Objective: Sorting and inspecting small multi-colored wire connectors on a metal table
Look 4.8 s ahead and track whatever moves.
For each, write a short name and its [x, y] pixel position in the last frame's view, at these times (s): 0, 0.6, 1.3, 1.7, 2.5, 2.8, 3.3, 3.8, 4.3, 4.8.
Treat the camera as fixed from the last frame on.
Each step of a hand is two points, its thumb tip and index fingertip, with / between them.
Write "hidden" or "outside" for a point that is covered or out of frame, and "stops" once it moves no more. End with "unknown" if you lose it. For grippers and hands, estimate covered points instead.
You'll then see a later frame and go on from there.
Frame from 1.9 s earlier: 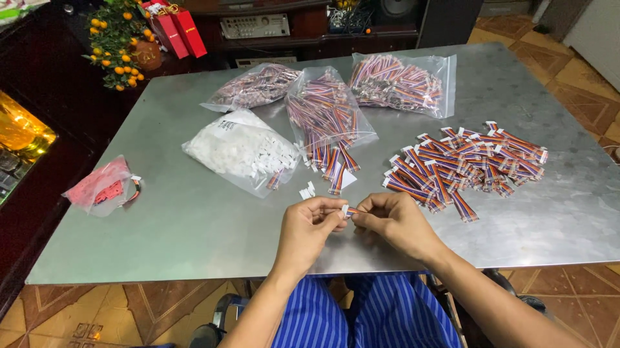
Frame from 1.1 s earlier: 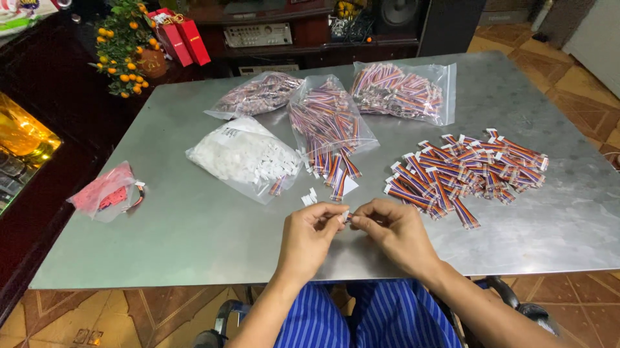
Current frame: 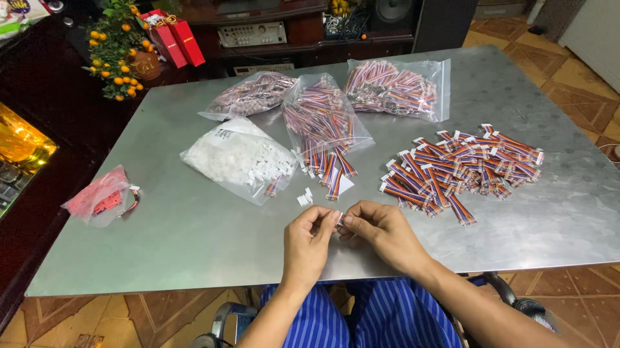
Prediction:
multicolored ribbon cable: [344, 223] [345, 220] [344, 220] [363, 203] [365, 198] [368, 207] [377, 204] [388, 201] [399, 198] [399, 198]
multicolored ribbon cable: [334, 185] [334, 185] [334, 185] [334, 185] [334, 180] [332, 189] [321, 187] [309, 185] [342, 208] [352, 223]
small white connector housing: [340, 218] [339, 216] [338, 215] [357, 197] [358, 192] [354, 192] [387, 185] stops
small white square card: [345, 184] [345, 184] [345, 184] [345, 184] [343, 186] [341, 186] [332, 182] stops
left hand: [337, 212]/[340, 225] [335, 210]/[334, 228] [333, 208]/[334, 225] [336, 197]/[333, 198] [323, 187]/[325, 179] [320, 199]/[321, 188] [313, 197]/[326, 182] [297, 197]/[306, 181] [341, 224]/[331, 205] [347, 239]/[337, 202]
right hand: [345, 218]/[345, 228] [343, 224]/[346, 229] [342, 223]/[352, 235] [359, 203]/[356, 214] [360, 198]/[354, 206] [359, 198]/[352, 207] [376, 193]/[373, 172] [365, 188]/[361, 181] [342, 225]/[338, 223] [346, 227]/[351, 231]

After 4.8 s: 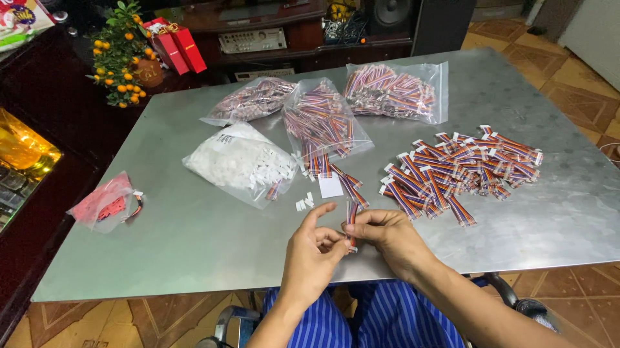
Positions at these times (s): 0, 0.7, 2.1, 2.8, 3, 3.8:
multicolored ribbon cable: [352, 225] [357, 232] [340, 227] [355, 212] stops
small white connector housing: [299, 206] [299, 206] [299, 206] [299, 206] [299, 206] [324, 210]
left hand: [347, 241]/[337, 205] [353, 246]/[350, 215] [333, 220]/[330, 226] [305, 236]/[292, 208] [300, 228]/[297, 212] [326, 211]/[331, 205]
right hand: [346, 229]/[351, 233] [352, 224]/[359, 230] [340, 231]/[338, 234] [354, 214]/[355, 220] [354, 215]/[355, 220] [351, 215]/[350, 219]

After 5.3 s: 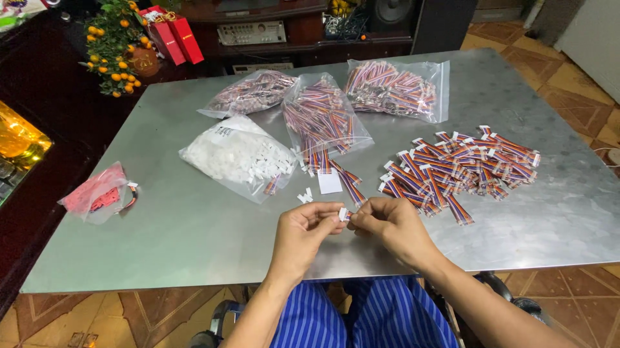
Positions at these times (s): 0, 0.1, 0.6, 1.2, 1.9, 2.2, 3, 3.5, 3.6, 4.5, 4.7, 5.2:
multicolored ribbon cable: [352, 217] [353, 219] [349, 218] [351, 218] [347, 219] [342, 218] [343, 218] [345, 217] [341, 218] [399, 189] stops
multicolored ribbon cable: [354, 192] [354, 192] [354, 192] [354, 192] [354, 192] [354, 192] [354, 192] [354, 192] [354, 192] [348, 186] [339, 196] [332, 186]
small white connector housing: [343, 215] [345, 216] [341, 217] [342, 217] [337, 216] [334, 214] [336, 212] [339, 212] [335, 212] [383, 186] [384, 184] [386, 180]
left hand: [341, 218]/[342, 206] [341, 220]/[342, 207] [339, 221]/[343, 210] [339, 221]/[343, 207] [334, 210]/[340, 208] [330, 206]/[337, 219] [331, 205]/[329, 225] [335, 207]/[330, 228] [331, 205]/[328, 226] [358, 213]/[353, 208] [338, 206]/[340, 200] [311, 198]/[322, 179]
right hand: [353, 217]/[354, 226] [352, 220]/[354, 229] [352, 218]/[351, 221] [348, 229]/[352, 231] [345, 224]/[348, 228] [340, 221]/[343, 228] [339, 221]/[343, 225] [340, 220]/[345, 230] [338, 225]/[341, 226] [387, 195]/[386, 181] [371, 206]/[368, 192] [348, 219]/[342, 198]

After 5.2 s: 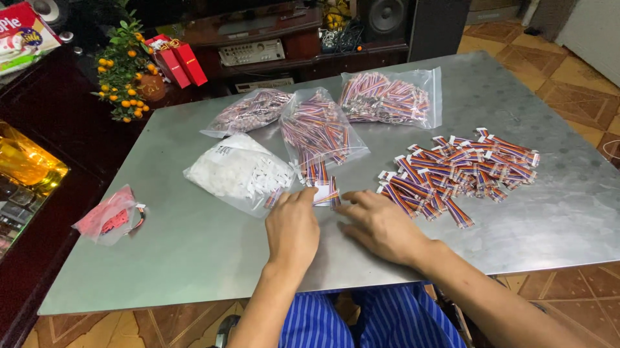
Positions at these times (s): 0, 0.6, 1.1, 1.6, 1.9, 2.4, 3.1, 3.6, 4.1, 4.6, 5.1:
multicolored ribbon cable: [326, 198] [343, 214] [349, 226] [346, 250] [352, 254] [357, 211] [352, 214] [344, 221] [345, 222] stops
small white connector housing: [299, 211] [299, 211] [299, 211] [299, 211] [299, 211] [299, 211] [318, 212] [333, 215] [336, 219] [341, 221] [341, 222]
left hand: [307, 211]/[317, 192] [339, 235]/[319, 204] [348, 244]/[329, 208] [346, 228]/[344, 231] [346, 232]/[343, 238] [305, 221]/[299, 207] [318, 218]/[318, 208] [330, 215]/[334, 207] [333, 215]/[339, 208] [337, 225]/[338, 211] [338, 227]/[339, 215]
right hand: [344, 229]/[337, 210] [341, 235]/[335, 229] [345, 228]/[350, 233] [338, 241]/[345, 251] [337, 243]/[353, 257] [358, 213]/[359, 219] [350, 215]/[350, 219] [344, 222]/[344, 228] [346, 224]/[348, 230] [349, 224]/[352, 234] [349, 224]/[348, 229]

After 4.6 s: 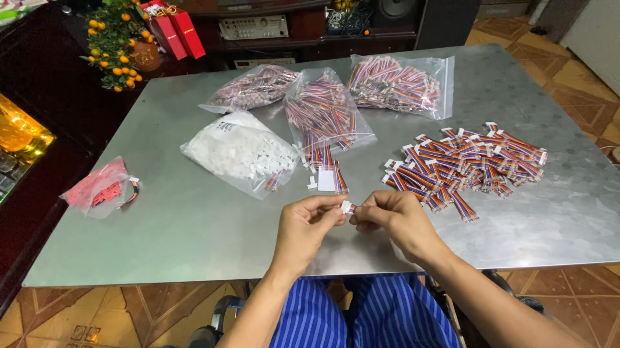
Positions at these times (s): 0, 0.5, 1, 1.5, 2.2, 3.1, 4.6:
multicolored ribbon cable: [340, 178] [340, 178] [340, 178] [340, 178] [340, 178] [340, 178] [353, 198]
left hand: [342, 211]/[343, 197] [342, 213]/[344, 201] [340, 214]/[344, 203] [342, 212]/[345, 200] [339, 205]/[345, 211] [337, 207]/[342, 220] [352, 221]/[340, 201]

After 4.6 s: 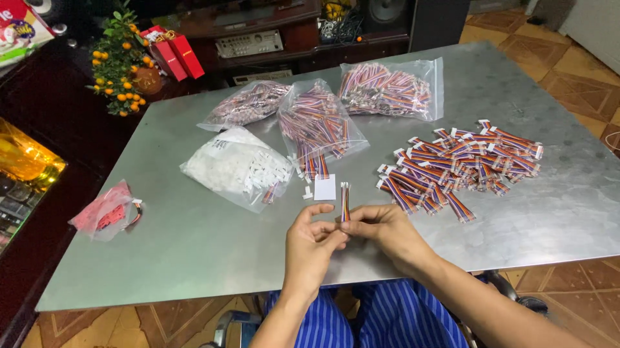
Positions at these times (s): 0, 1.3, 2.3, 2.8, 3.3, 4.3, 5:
multicolored ribbon cable: [345, 206] [349, 240] [349, 244] [341, 228] [352, 210] [350, 214] [340, 221]
small white connector housing: [307, 195] [307, 195] [307, 195] [307, 195] [307, 195] [323, 214] [333, 215]
left hand: [346, 229]/[333, 210] [344, 223]/[344, 227] [346, 223]/[345, 223] [338, 217]/[336, 222] [300, 200]/[299, 194] [321, 212]/[330, 211] [328, 214]/[335, 207]
right hand: [342, 227]/[341, 232] [342, 226]/[351, 243] [337, 232]/[351, 246] [337, 228]/[352, 240] [350, 211]/[350, 219] [352, 214]/[353, 222] [344, 222]/[342, 229]

